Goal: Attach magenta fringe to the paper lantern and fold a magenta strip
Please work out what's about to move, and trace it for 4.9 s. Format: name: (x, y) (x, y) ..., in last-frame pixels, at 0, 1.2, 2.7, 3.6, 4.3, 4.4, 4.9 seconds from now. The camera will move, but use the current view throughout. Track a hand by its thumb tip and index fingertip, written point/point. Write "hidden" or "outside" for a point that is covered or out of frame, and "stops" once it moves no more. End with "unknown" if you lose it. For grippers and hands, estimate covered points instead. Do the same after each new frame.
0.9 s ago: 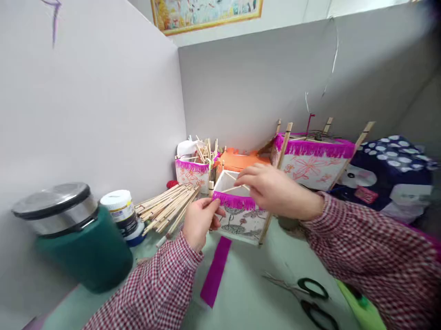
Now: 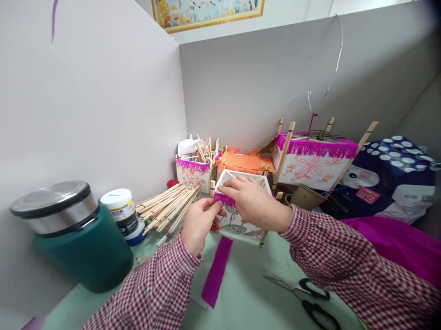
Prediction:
magenta paper fringe: (229, 200) (253, 201) (244, 202) (246, 202) (250, 205) (251, 205) (245, 205)
left hand: (224, 202)/(222, 206) (248, 201)/(260, 193) (270, 211)/(274, 201) (275, 214)/(280, 212) (242, 212)/(255, 199) (244, 214)/(258, 201) (239, 207)/(245, 201)
right hand: (235, 201)/(218, 194) (284, 194)/(271, 182) (285, 210)/(280, 204) (285, 214)/(278, 206) (271, 223)/(263, 198) (267, 223)/(260, 198) (257, 213)/(255, 197)

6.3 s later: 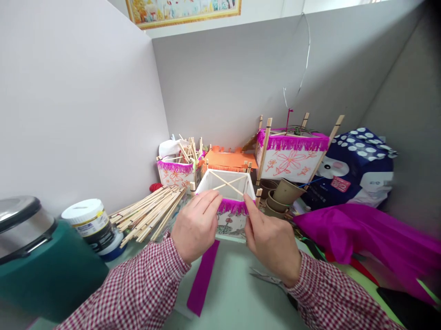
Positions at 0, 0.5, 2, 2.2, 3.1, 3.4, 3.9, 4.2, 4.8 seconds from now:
left hand: (214, 213)/(226, 198) (218, 210)/(230, 196) (211, 225)/(218, 199) (208, 221)/(216, 199) (234, 206)/(236, 191) (254, 211)/(250, 203) (253, 205)/(253, 204) (246, 213)/(257, 208) (246, 211)/(254, 206)
right hand: (251, 221)/(245, 195) (249, 231)/(242, 206) (247, 225)/(240, 206) (248, 227)/(241, 211) (257, 216)/(252, 204) (270, 205)/(266, 197) (267, 205)/(262, 200) (269, 205)/(264, 200) (260, 217)/(253, 208)

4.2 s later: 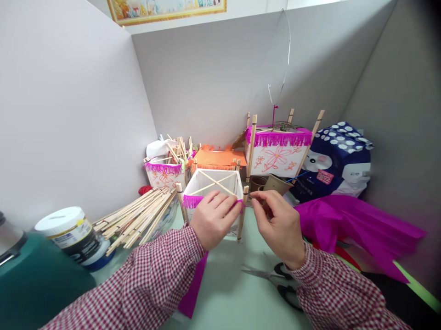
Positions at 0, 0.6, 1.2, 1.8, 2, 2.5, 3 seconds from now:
left hand: (234, 212)/(245, 205) (233, 209)/(241, 203) (237, 204)/(239, 195) (236, 208)/(237, 198) (212, 211)/(217, 193) (208, 223)/(205, 199) (206, 220)/(205, 197)
right hand: (256, 202)/(251, 197) (248, 214)/(241, 205) (249, 216)/(243, 208) (253, 217)/(248, 207) (251, 217)/(244, 207) (235, 218)/(230, 197) (240, 221)/(232, 196)

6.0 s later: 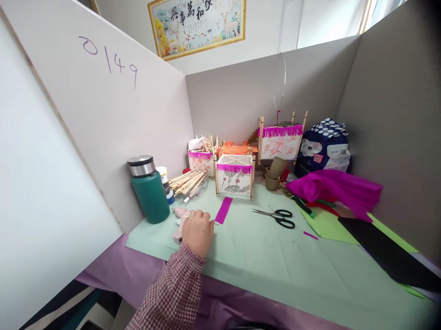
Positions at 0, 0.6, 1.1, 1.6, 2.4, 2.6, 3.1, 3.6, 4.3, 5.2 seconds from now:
magenta paper strip: (223, 210) (223, 210) (226, 205) (229, 203) (224, 203) (229, 205) (242, 200) (243, 202) (259, 211) (250, 207)
black-handled scissors: (274, 215) (274, 215) (270, 214) (281, 216) (282, 221) (282, 218) (283, 215) (286, 212) hidden (306, 220)
left hand: (212, 221)/(209, 221) (183, 226)/(184, 218) (232, 220)/(229, 212) (231, 211)/(228, 209) (223, 210)/(223, 206) (225, 212)/(227, 205) (236, 205)/(238, 201) (241, 205)/(242, 207) (252, 210)/(249, 212) (248, 201)/(245, 203)

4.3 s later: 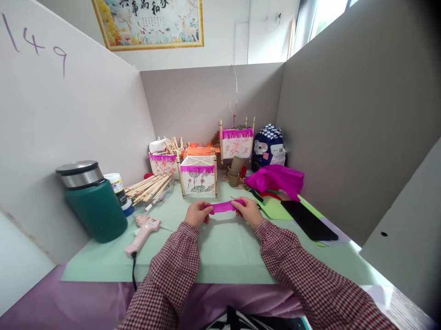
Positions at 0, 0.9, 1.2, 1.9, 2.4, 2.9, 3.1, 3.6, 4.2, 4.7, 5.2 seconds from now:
magenta paper strip: (223, 207) (214, 205) (213, 205) (218, 212) (220, 217) (218, 206) (221, 207) (219, 206) (224, 209) stops
left hand: (215, 207)/(213, 209) (211, 199)/(209, 201) (210, 198)/(211, 199) (218, 205)/(219, 206) (216, 205)/(217, 207) (224, 212)/(223, 207) (226, 214)/(227, 209) (223, 206)/(223, 209) (227, 210)/(224, 214) (225, 209)/(221, 213) (222, 205)/(219, 210)
right hand: (232, 202)/(232, 204) (225, 209)/(225, 211) (232, 201)/(225, 204) (225, 215)/(221, 216) (227, 218)/(218, 213) (224, 213)/(223, 215) (224, 211)/(227, 216) (223, 212)/(226, 212) (228, 205)/(228, 209) (230, 202)/(232, 208) (231, 201)/(233, 210)

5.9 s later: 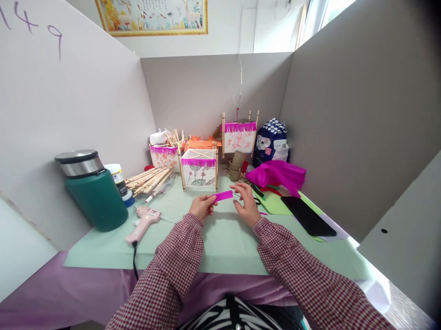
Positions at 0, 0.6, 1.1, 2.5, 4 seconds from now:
left hand: (219, 196)/(216, 200) (224, 202)/(222, 197) (220, 197)/(220, 199) (229, 203)/(226, 204) (227, 201)/(224, 206)
right hand: (234, 199)/(231, 188) (229, 200)/(231, 205) (231, 197)/(231, 201) (231, 198)/(231, 203) (273, 180)/(275, 184)

